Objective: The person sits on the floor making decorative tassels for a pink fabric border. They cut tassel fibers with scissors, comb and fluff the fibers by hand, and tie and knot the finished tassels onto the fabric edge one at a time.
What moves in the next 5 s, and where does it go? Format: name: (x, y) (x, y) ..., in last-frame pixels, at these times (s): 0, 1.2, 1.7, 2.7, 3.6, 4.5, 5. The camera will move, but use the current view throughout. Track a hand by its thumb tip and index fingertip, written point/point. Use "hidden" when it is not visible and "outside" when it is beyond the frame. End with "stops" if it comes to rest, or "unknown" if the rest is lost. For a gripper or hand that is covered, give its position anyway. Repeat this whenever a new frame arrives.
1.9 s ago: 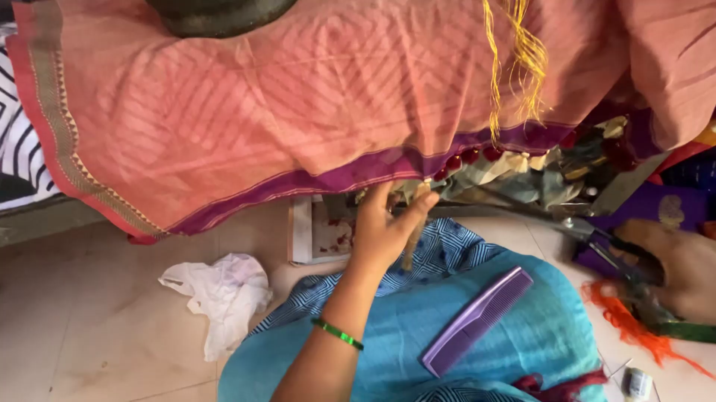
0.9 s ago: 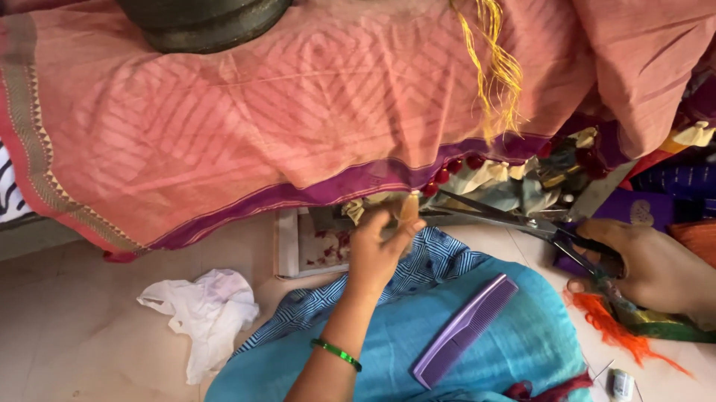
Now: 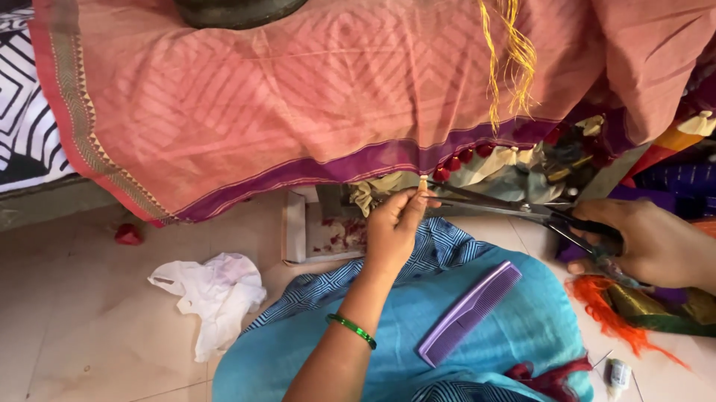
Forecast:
black-handled scissors: (535, 211) (527, 232) (505, 368) stops
bundle of cream tassel fibers: (421, 201) (401, 244) (396, 244) (387, 243) (457, 240) (483, 263) (436, 225)
pink fabric with purple border: (330, 98) (342, 104) (342, 104) (342, 104) (342, 104) (345, 107) (357, 107)
left hand: (423, 195)/(432, 197) (403, 213)/(410, 210) (456, 221)/(467, 222) (399, 255)/(383, 225) (491, 280)/(473, 202) (446, 190)/(447, 197) (425, 192)/(429, 186)
right hand: (573, 269)/(574, 219) (552, 280)/(563, 259) (515, 311)/(503, 287) (414, 244)/(401, 230) (468, 231)/(463, 218) (474, 235)/(466, 229) (449, 208)/(441, 208)

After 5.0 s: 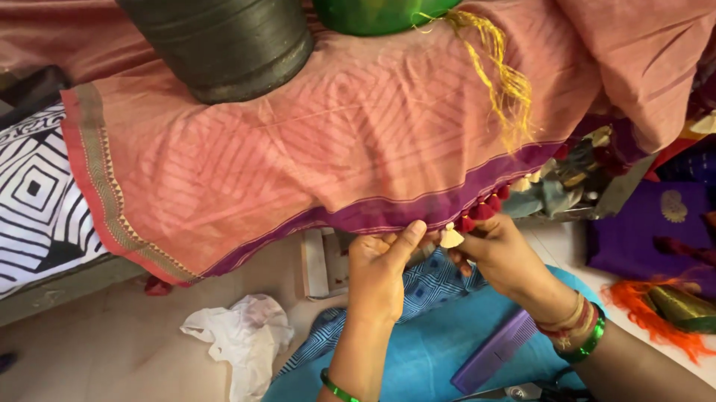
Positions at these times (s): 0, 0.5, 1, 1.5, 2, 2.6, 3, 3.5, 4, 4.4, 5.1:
bundle of cream tassel fibers: (439, 252) (424, 265) (433, 266) (425, 258) (431, 240) (426, 255) (452, 171) (542, 132) (542, 258) (421, 288) (418, 275)
pink fabric with purple border: (347, 151) (335, 154) (335, 154) (333, 155) (333, 152) (327, 151) (333, 151) (328, 154) (332, 152) (324, 156) (339, 154)
left hand: (420, 225)/(424, 218) (420, 237)/(428, 239) (425, 227)/(440, 244) (423, 226)/(440, 238) (418, 217)/(435, 230) (410, 209)/(429, 209) (401, 208)/(419, 215) (397, 212)/(410, 235) (411, 246)/(418, 225) (406, 230)/(421, 229) (410, 236)/(417, 230)
right hand: (450, 234)/(442, 235) (450, 242)/(439, 240) (436, 245)/(432, 235) (447, 223)/(450, 215) (451, 198)/(457, 196) (448, 194)/(454, 190) (551, 79)/(572, 73) unknown

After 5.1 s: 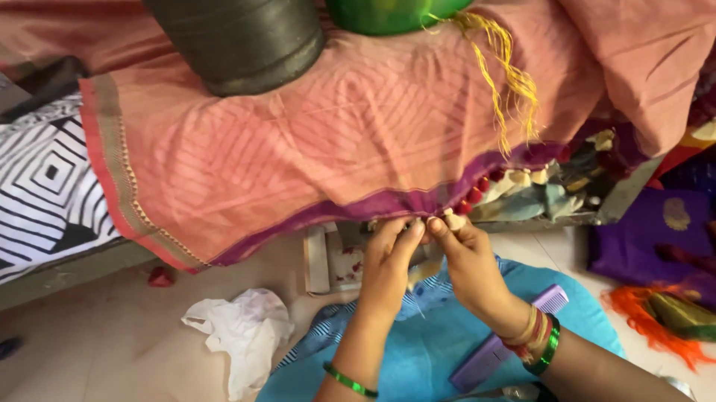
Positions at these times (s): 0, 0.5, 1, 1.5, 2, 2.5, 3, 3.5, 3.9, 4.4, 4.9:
purple comb: (503, 344) (513, 350) (555, 225) (512, 231) (508, 216) (496, 246) (510, 249) (504, 216) (497, 220) (464, 363) (481, 368)
bundle of cream tassel fibers: (425, 266) (426, 253) (427, 261) (425, 276) (423, 286) (417, 251) (419, 256) (409, 271) (425, 280) (414, 244) (433, 271)
pink fabric with purple border: (352, 145) (342, 144) (350, 143) (344, 142) (341, 141) (348, 143) (344, 144) (341, 141) (338, 144) (331, 143) (362, 142)
left hand: (420, 227)/(426, 221) (422, 217)/(430, 219) (426, 218)/(435, 233) (415, 215)/(425, 226) (416, 218)/(422, 232) (416, 219)/(425, 229) (415, 218)/(421, 226) (415, 220)/(416, 228) (415, 219)/(419, 232) (412, 226)/(428, 234) (430, 245)/(429, 239)
right hand: (436, 223)/(423, 232) (509, 373)/(492, 354) (519, 250)/(494, 230) (491, 246)/(464, 224) (484, 241)/(466, 231) (484, 256)/(455, 246) (490, 263)/(455, 260) (480, 248)/(443, 245) (477, 238)/(443, 239) (477, 380)/(449, 357) (435, 217)/(425, 232)

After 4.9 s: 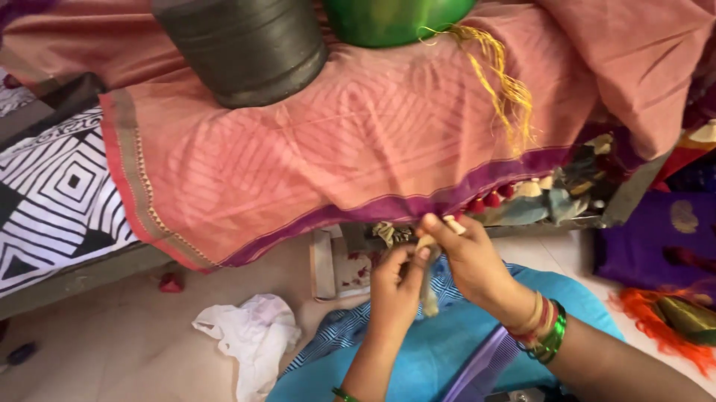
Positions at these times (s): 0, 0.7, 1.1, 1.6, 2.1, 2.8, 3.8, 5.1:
bundle of cream tassel fibers: (428, 274) (430, 271) (427, 258) (430, 272) (452, 270) (420, 267) (426, 244) (421, 276)
pink fabric with purple border: (358, 151) (341, 155) (341, 154) (357, 147) (354, 146) (357, 141) stops
left hand: (424, 248)/(424, 243) (427, 245)/(423, 241) (424, 227)/(431, 225) (421, 232)/(416, 219) (427, 232)/(436, 229) (426, 228)/(432, 231) (414, 227)/(424, 231) (414, 230)/(424, 233)
right hand: (429, 221)/(420, 237) (430, 218)/(422, 229) (436, 234)/(425, 233) (439, 226)/(427, 231) (460, 248)/(454, 250) (547, 162)/(543, 163) (587, 222)/(581, 224) (448, 271)/(442, 261)

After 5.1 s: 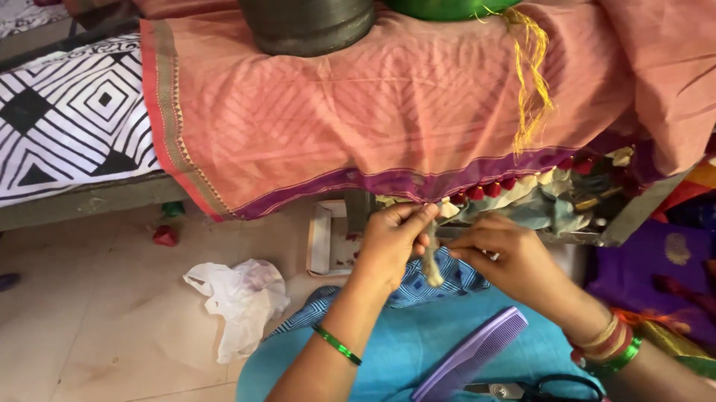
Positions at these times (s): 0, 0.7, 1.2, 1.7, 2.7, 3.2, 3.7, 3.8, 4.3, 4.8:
bundle of cream tassel fibers: (431, 255) (424, 228) (424, 239) (416, 256) (427, 245) (424, 263) (425, 242) (427, 247) (441, 246) (441, 246)
pink fabric with purple border: (392, 112) (390, 108) (388, 113) (392, 114) (405, 113) (414, 111) (388, 121) (394, 115) (415, 111) (415, 111)
left hand: (432, 210)/(440, 215) (418, 216)/(420, 209) (421, 218)/(420, 219) (423, 222)/(424, 215) (429, 218)/(433, 214) (428, 211)/(425, 204) (427, 216)/(424, 210) (432, 217)/(427, 210) (424, 196)/(419, 199) (426, 190)/(433, 211)
right hand: (459, 252)/(455, 242) (417, 212)/(408, 201) (418, 205)/(414, 194) (472, 241)/(451, 231) (482, 226)/(468, 218) (431, 199)/(423, 190) (444, 208)/(443, 204) (445, 208)/(444, 207) (451, 206)/(449, 212) (455, 203)/(452, 207)

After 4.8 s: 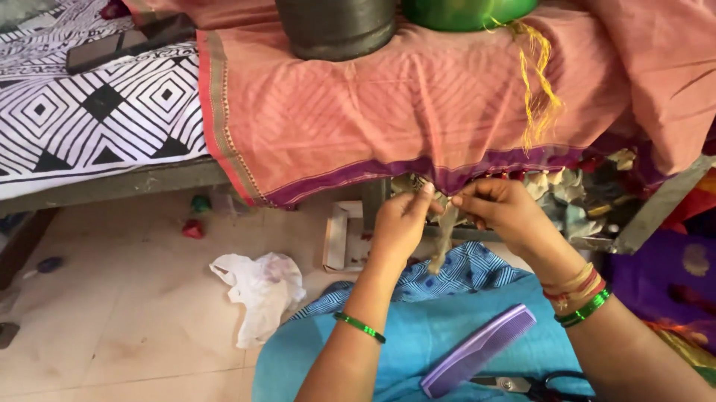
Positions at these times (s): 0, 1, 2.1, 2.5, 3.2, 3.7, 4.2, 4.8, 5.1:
bundle of cream tassel fibers: (442, 239) (445, 222) (439, 235) (446, 236) (455, 242) (448, 220) (447, 228) (449, 241) (455, 217)
pink fabric with purple border: (423, 109) (413, 106) (406, 107) (407, 107) (408, 108) (401, 107) (406, 108) (400, 110) (400, 111)
left hand: (431, 188)/(437, 209) (449, 211)/(445, 211) (443, 215)/(444, 212) (445, 210)/(442, 213) (448, 221)/(451, 215) (436, 214)/(454, 185) (438, 197)/(433, 198) (449, 211)/(449, 211) (454, 211)/(452, 211)
right hand: (457, 201)/(455, 206) (456, 203)/(455, 201) (457, 202)/(455, 183) (454, 211)/(447, 193) (465, 192)/(463, 186) (458, 213)/(454, 211) (468, 206)/(459, 200) (471, 217)/(468, 207) (468, 203)/(463, 189)

